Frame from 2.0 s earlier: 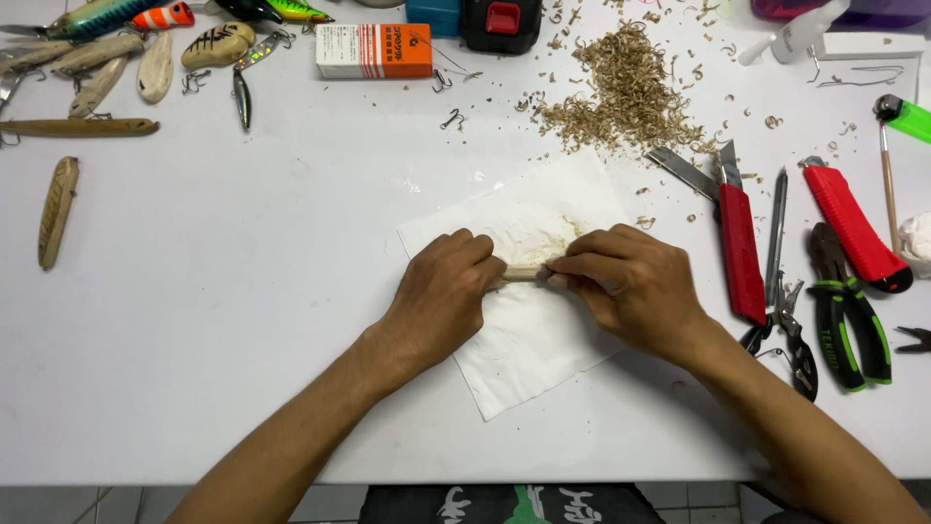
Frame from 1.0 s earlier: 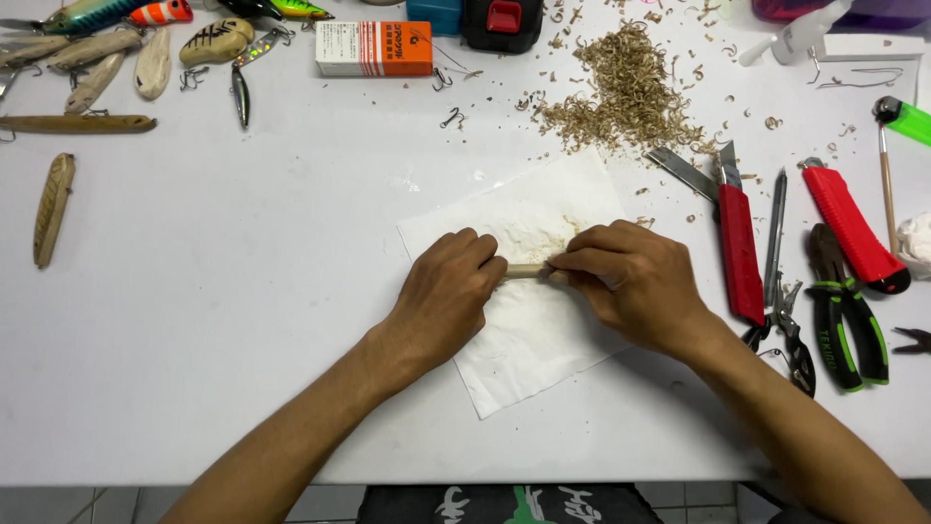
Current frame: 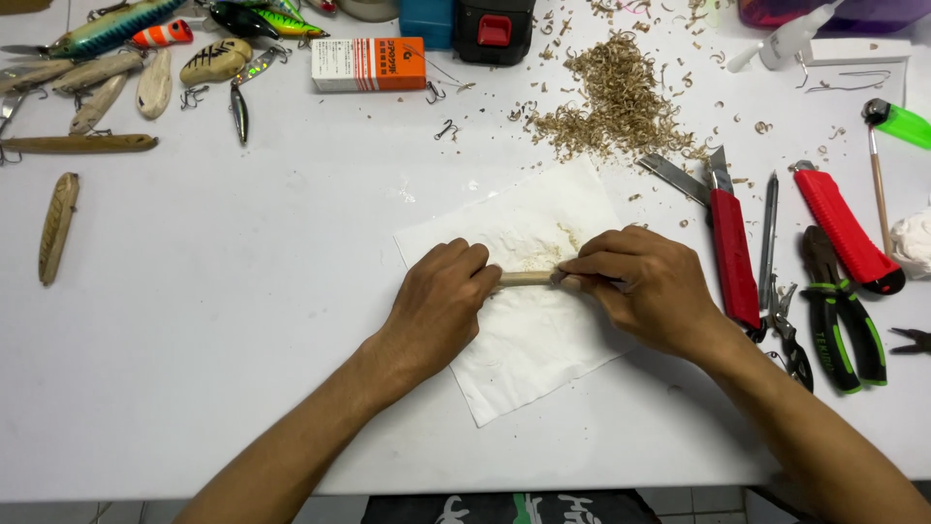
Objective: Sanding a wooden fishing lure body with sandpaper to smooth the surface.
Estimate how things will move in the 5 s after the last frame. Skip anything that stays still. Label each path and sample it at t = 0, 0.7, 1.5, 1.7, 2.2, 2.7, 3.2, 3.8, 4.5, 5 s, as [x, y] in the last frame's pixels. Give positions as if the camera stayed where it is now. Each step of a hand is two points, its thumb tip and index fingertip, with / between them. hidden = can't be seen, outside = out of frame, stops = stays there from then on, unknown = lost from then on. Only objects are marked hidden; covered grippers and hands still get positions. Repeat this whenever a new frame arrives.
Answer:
folded dark sandpaper: [560, 275] [566, 276] [541, 280] [525, 282] [625, 270] [621, 273] [613, 278] [612, 279] [612, 275] [587, 290]
left hand: [477, 278]/[490, 282] [474, 280]/[491, 283] [474, 280]/[491, 287] [474, 282]/[489, 289] [478, 281]/[493, 286] [492, 278]/[500, 278] [489, 282]/[508, 278] [490, 285]/[508, 279] [500, 287]/[504, 278] [504, 286]/[501, 278]
right hand: [572, 276]/[568, 269] [576, 278]/[574, 271] [550, 280]/[547, 275] [535, 282]/[531, 277] [606, 269]/[604, 257] [598, 272]/[596, 254] [593, 277]/[589, 263] [593, 281]/[590, 261] [599, 276]/[593, 257] [579, 286]/[575, 274]

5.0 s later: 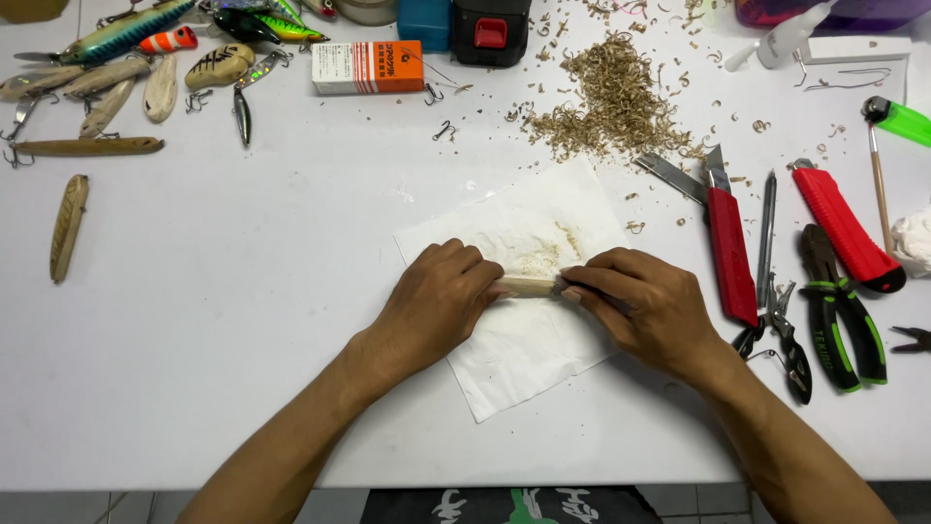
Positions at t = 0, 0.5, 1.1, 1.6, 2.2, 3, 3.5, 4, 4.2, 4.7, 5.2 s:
folded dark sandpaper: [579, 288] [521, 292] [526, 295] [521, 297] [540, 295] [557, 290] [535, 291] [520, 296] [557, 289] [524, 291] [533, 288]
left hand: [498, 285]/[496, 277] [489, 292]/[491, 296] [486, 292]/[488, 303] [487, 294]/[494, 307] [492, 299]/[492, 307] [484, 295]/[490, 303] stops
right hand: [571, 284]/[567, 272] [526, 287]/[522, 283] [533, 288]/[531, 286] [534, 291]/[527, 289] [550, 289]/[548, 290] [570, 283]/[568, 283] [547, 285]/[543, 283] [531, 290]/[525, 288] [569, 286]/[567, 284] [531, 284]/[528, 284] [539, 284]/[537, 282]

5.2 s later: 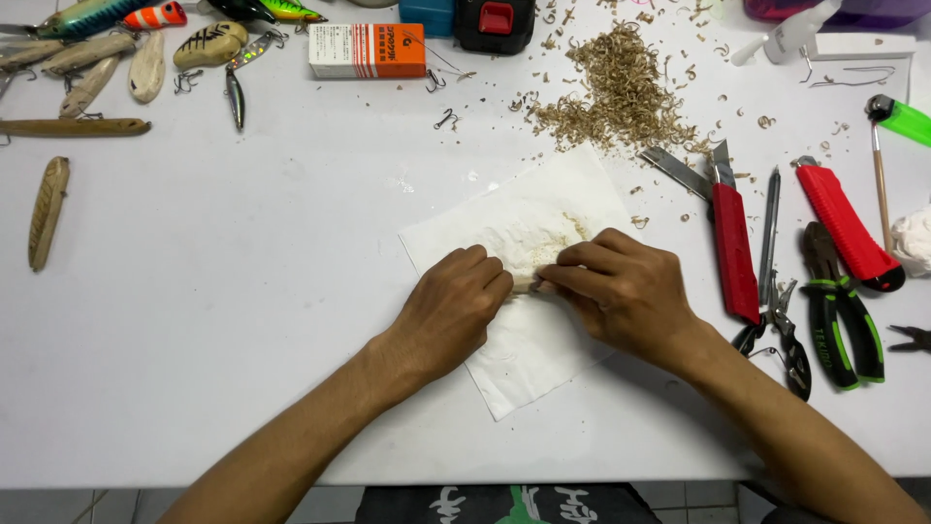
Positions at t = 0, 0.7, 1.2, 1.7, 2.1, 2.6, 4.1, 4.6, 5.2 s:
folded dark sandpaper: [540, 282] [525, 287] [551, 288] [574, 287] [616, 279] [582, 284] [615, 285] [616, 279] [569, 283]
right hand: [546, 279]/[544, 277] [536, 280]/[530, 280] [560, 283]/[557, 281] [586, 285]/[585, 281] [600, 279]/[601, 267] [588, 284]/[584, 277] [593, 281]/[593, 279] [598, 276]/[599, 271] [570, 279]/[569, 274]

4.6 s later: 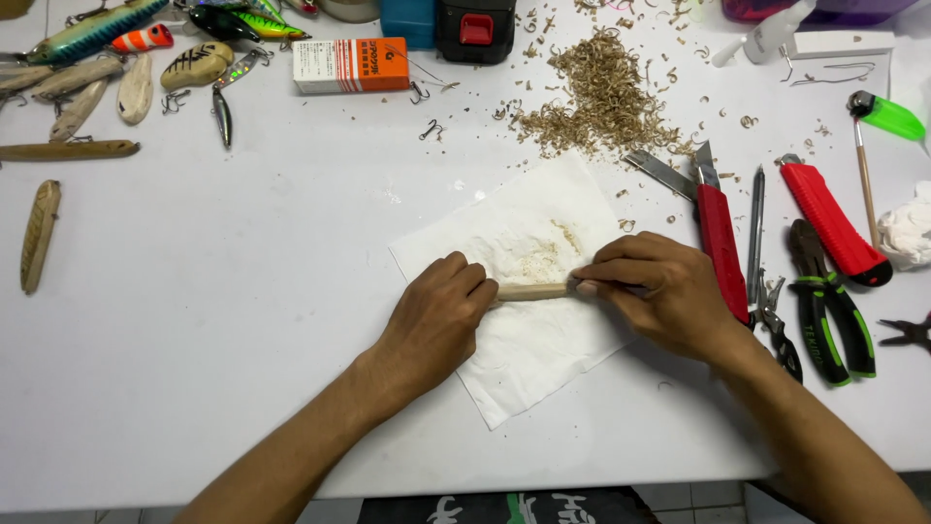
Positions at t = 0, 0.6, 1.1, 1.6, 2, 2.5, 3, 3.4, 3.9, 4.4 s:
folded dark sandpaper: [599, 284] [553, 289] [568, 294] [580, 295] [607, 298] [607, 298] [603, 298] [605, 301] [542, 301] [520, 304]
right hand: [582, 282]/[583, 277] [554, 286]/[553, 281] [557, 289]/[560, 286] [569, 290]/[569, 288] [584, 294]/[583, 289] [580, 293]/[581, 291] [574, 297]/[577, 295] [583, 300]/[580, 295] [551, 298]/[546, 294] [530, 299]/[525, 300]

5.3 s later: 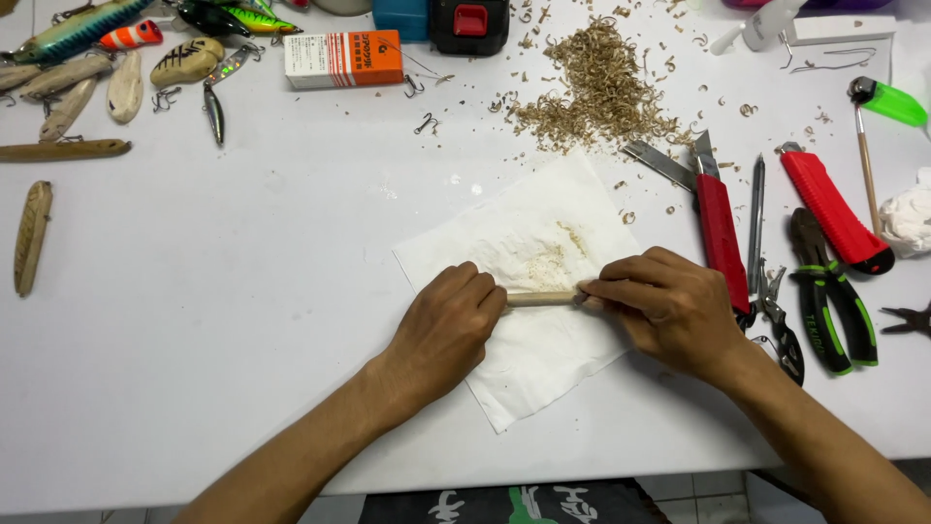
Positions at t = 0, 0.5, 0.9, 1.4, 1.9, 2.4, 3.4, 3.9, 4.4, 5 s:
folded dark sandpaper: [585, 297] [593, 292] [562, 293] [621, 288] [614, 299] [608, 299] [557, 306] [557, 311] [577, 311] [591, 311]
right hand: [596, 292]/[589, 291] [599, 288]/[596, 286] [575, 287]/[567, 283] [611, 280]/[606, 276] [592, 294]/[590, 289] [589, 294]/[587, 290] [569, 305]/[561, 300] [568, 310]/[562, 310] [589, 313]/[581, 308] [598, 308]/[595, 305]

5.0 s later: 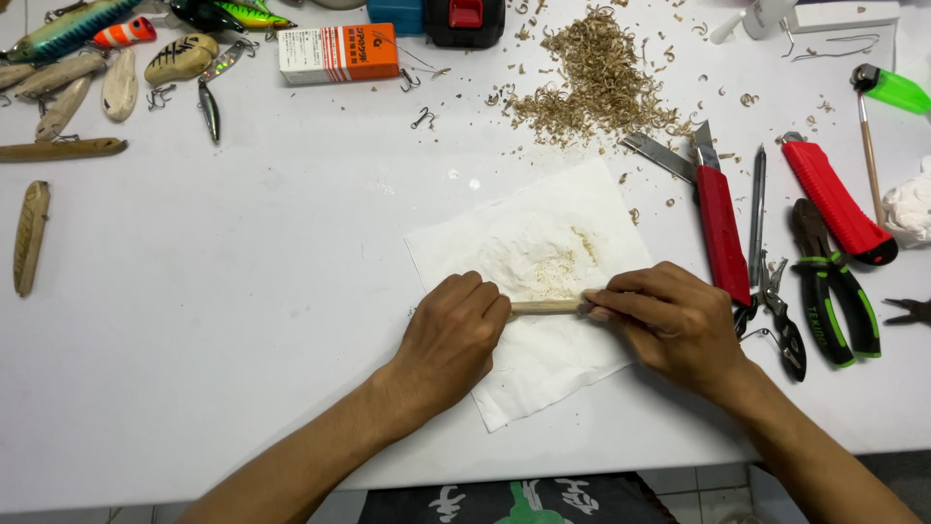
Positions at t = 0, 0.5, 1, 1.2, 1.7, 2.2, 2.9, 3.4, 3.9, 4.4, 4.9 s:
wooden lure body: [532, 307] [534, 306] [508, 278] [502, 274] [496, 255] [483, 257] [487, 252] [490, 263] stops
folded dark sandpaper: [589, 306] [598, 305] [647, 301] [640, 298] [630, 264] [517, 185] [567, 183] [575, 244] [559, 259] [555, 264] [529, 262]
white paper towel: [529, 291] [529, 291] [529, 291] [529, 291] [529, 291] [522, 285] [494, 247] stops
left hand: [489, 310]/[493, 314] [488, 311]/[493, 313] [426, 282]/[452, 299] [420, 272]/[453, 282] [448, 257]/[460, 255] [439, 253]/[451, 251] [445, 259]/[451, 259] [452, 268]/[456, 266] stops
right hand: [596, 302]/[593, 300] [604, 301]/[600, 296] [613, 322]/[632, 260] [609, 315]/[620, 263] [601, 273]/[604, 230] [515, 207]/[510, 180] [556, 181]/[545, 172] [563, 242]/[561, 230] [553, 260]/[547, 245] [551, 264]/[549, 253] [534, 262]/[530, 253]

